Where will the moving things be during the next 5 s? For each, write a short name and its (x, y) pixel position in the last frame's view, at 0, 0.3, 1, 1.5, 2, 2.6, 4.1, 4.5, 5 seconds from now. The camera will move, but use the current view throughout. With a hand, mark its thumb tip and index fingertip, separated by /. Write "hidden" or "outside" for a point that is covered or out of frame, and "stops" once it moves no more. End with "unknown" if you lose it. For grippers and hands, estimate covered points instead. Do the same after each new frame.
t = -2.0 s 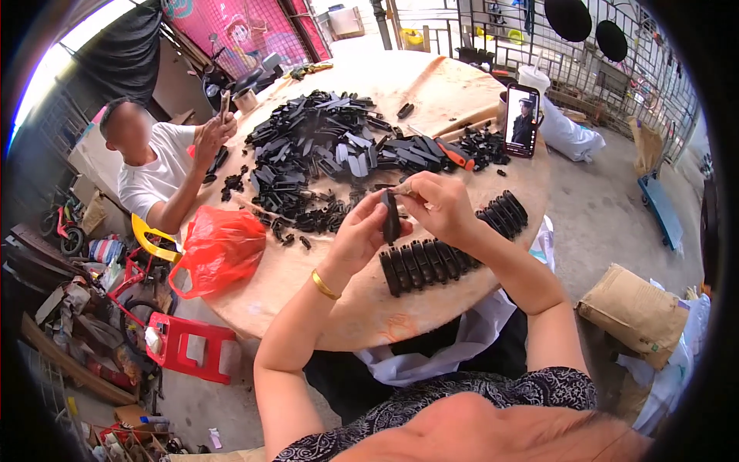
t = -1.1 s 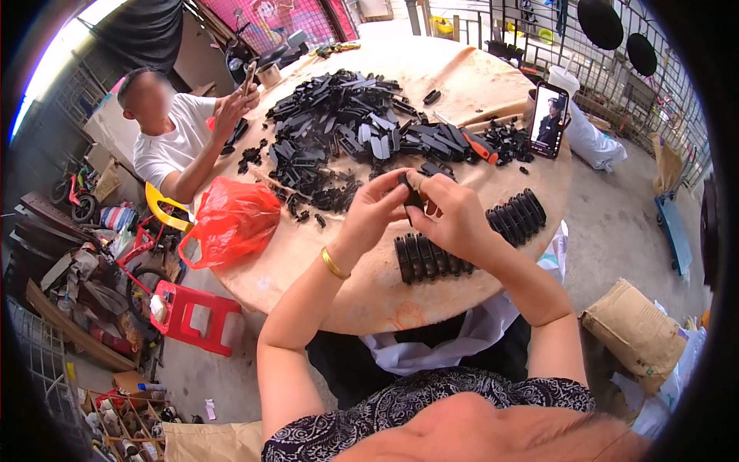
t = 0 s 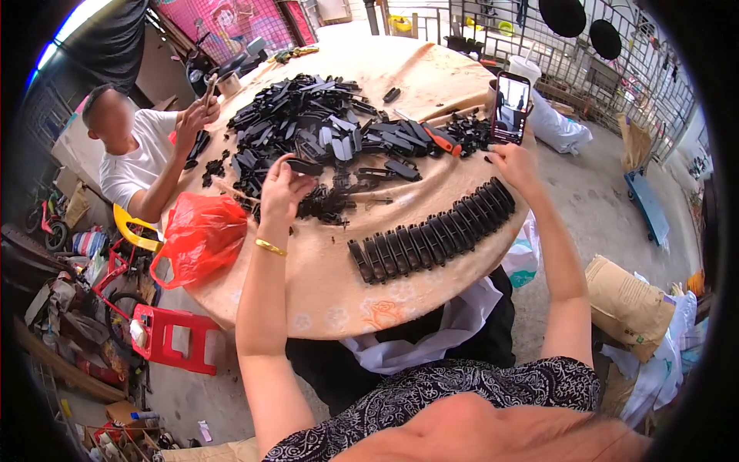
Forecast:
black oblong plastic part: (305, 166) (320, 167) (347, 165) (363, 182) (372, 191) (374, 204) (356, 268) stops
orange and black screwdriver: (441, 141) (441, 141) (441, 141) (441, 141) (441, 141) (441, 141) (441, 141) (441, 141) (429, 129)
left hand: (284, 162)/(291, 154) (299, 164)/(307, 152) (327, 171)/(333, 160) (336, 176)/(351, 169) (363, 186)/(367, 164) (359, 190)/(363, 170) (367, 154)/(353, 134) (428, 148)/(415, 121) (398, 167)/(384, 152)
right hand: (494, 156)/(493, 151) (492, 160)/(490, 154) (368, 190)/(367, 185) (373, 174)/(367, 165) (382, 175)/(380, 167) (372, 196)/(370, 182) (461, 134)/(469, 128) (450, 144)/(447, 142) (416, 147)/(429, 140)

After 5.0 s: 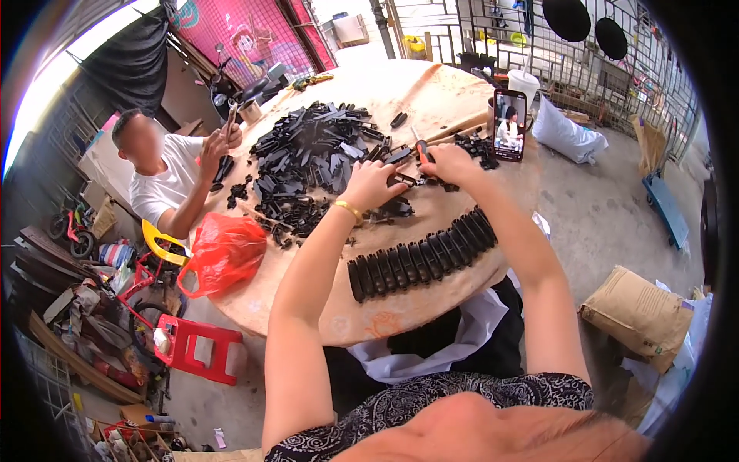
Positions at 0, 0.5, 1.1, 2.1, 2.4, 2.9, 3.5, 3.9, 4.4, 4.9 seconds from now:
black oblong plastic part: hidden (372, 180) (368, 212) (377, 216) (377, 220) (373, 221) (355, 228) (344, 278) (345, 284) (345, 284)
left hand: (404, 188)/(392, 174) (366, 197)/(371, 189) (365, 213)/(373, 193) (368, 214)/(378, 201) (371, 218)/(381, 203) (371, 217)/(382, 202) (349, 216)/(353, 203) (342, 276)/(343, 263) (349, 227)/(351, 215) (395, 200)/(392, 181)
right hand: (422, 169)/(435, 161) (442, 184)/(438, 182) (379, 200)/(379, 191) (395, 197)/(391, 189) (387, 204)/(385, 197) (388, 210)/(384, 203) (404, 184)/(405, 175) (444, 194)/(444, 194) (423, 181)/(420, 175) (404, 181)/(401, 171)

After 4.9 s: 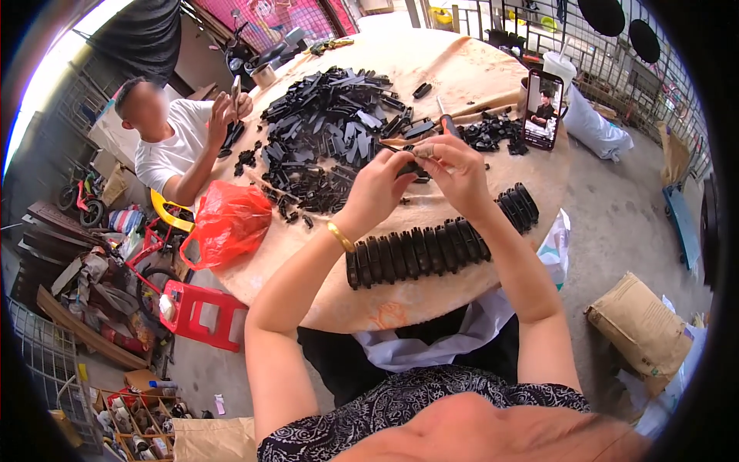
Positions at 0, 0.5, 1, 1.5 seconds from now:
black oblong plastic part: (408, 166) (394, 195) (392, 207) (358, 200)
left hand: (412, 179)/(410, 158) (385, 191)/(393, 178) (380, 193)/(389, 177) (356, 207)/(355, 190)
right hand: (424, 159)/(422, 148) (406, 182)/(403, 173) (402, 197)/(397, 183) (422, 171)/(417, 150)

